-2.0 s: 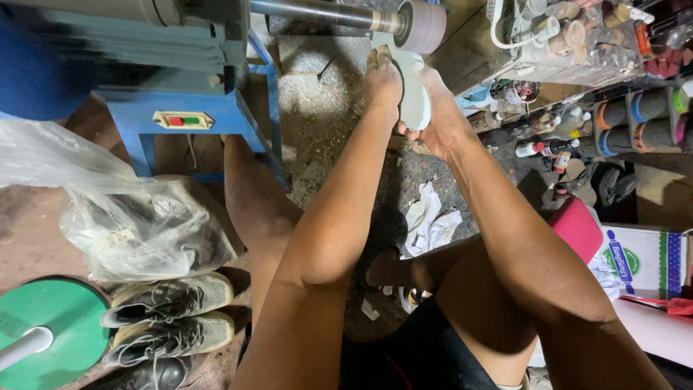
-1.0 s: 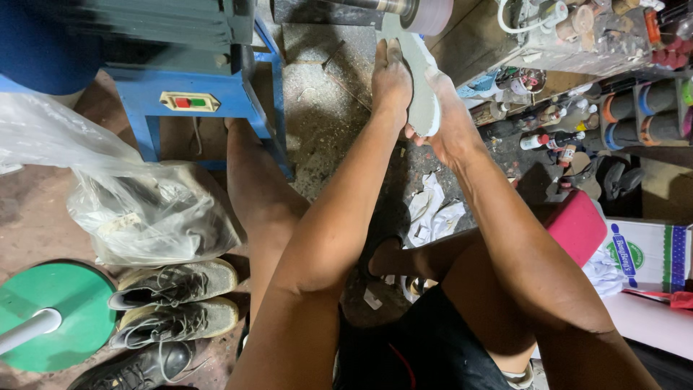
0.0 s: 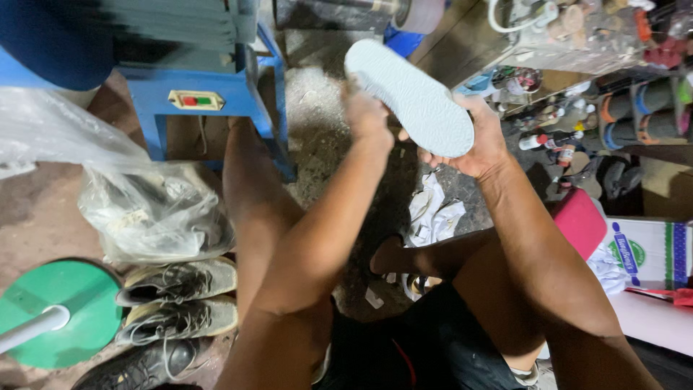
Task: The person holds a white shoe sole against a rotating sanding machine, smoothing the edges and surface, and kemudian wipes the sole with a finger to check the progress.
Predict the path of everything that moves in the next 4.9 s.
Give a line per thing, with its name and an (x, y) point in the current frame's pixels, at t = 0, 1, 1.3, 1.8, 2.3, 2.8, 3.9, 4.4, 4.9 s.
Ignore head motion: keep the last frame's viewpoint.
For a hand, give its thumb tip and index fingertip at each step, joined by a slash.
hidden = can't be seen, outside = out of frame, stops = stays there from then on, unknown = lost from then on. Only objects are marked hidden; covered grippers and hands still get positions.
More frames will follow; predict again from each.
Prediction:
white shoe sole: (409, 97) (425, 90) (407, 96) (410, 68) (409, 56) (415, 68) (413, 79) (416, 89) (408, 112)
left hand: (357, 75)/(356, 71) (358, 61)/(361, 57) (353, 65)/(370, 69) (380, 45)/(388, 38) (380, 32)/(391, 30) (387, 45)/(385, 36) (388, 61)/(384, 48) (388, 70)/(381, 56) (378, 81)/(370, 78)
right hand: (458, 91)/(409, 107) (505, 99)/(426, 108) (456, 84)/(400, 92) (431, 56)/(398, 74) (428, 33)/(401, 49) (438, 56)/(408, 53) (437, 76)/(408, 79) (442, 89)/(405, 98) (458, 113)/(401, 127)

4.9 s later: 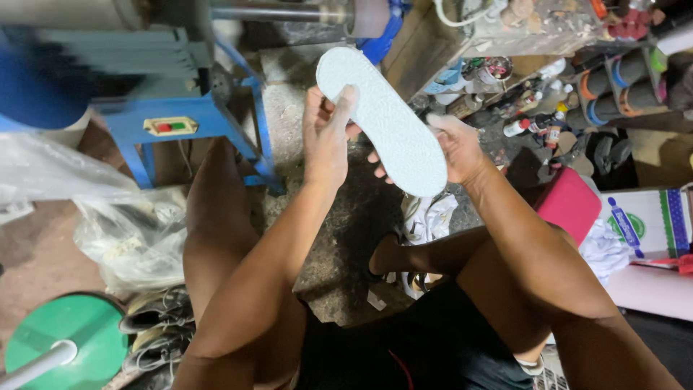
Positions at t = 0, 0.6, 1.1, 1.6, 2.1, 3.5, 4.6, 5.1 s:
white shoe sole: (383, 119) (387, 117) (388, 121) (373, 130) (383, 96) (382, 80) (383, 93) (383, 101)
left hand: (349, 92)/(344, 90) (365, 92)/(351, 83) (362, 90)/(353, 83) (334, 91)/(354, 92) (351, 68)/(361, 69) (353, 51)/(366, 51) (355, 65)/(368, 64) (355, 73)/(369, 74)
right hand: (430, 115)/(378, 134) (416, 98)/(367, 118) (418, 110)/(369, 125) (390, 119)/(363, 131) (391, 81)/(370, 95) (392, 59)/(370, 69) (391, 85)/(372, 92) (391, 96)/(372, 96)

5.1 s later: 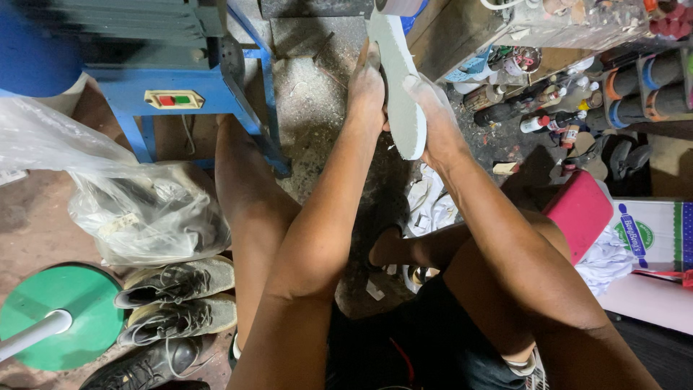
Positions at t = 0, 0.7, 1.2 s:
white shoe sole: (400, 82) (396, 96) (388, 105)
left hand: (370, 51)/(383, 53) (372, 58)/(373, 46) (377, 71)/(371, 53)
right hand: (412, 77)/(390, 77) (407, 102)/(387, 92) (431, 114)/(397, 107)

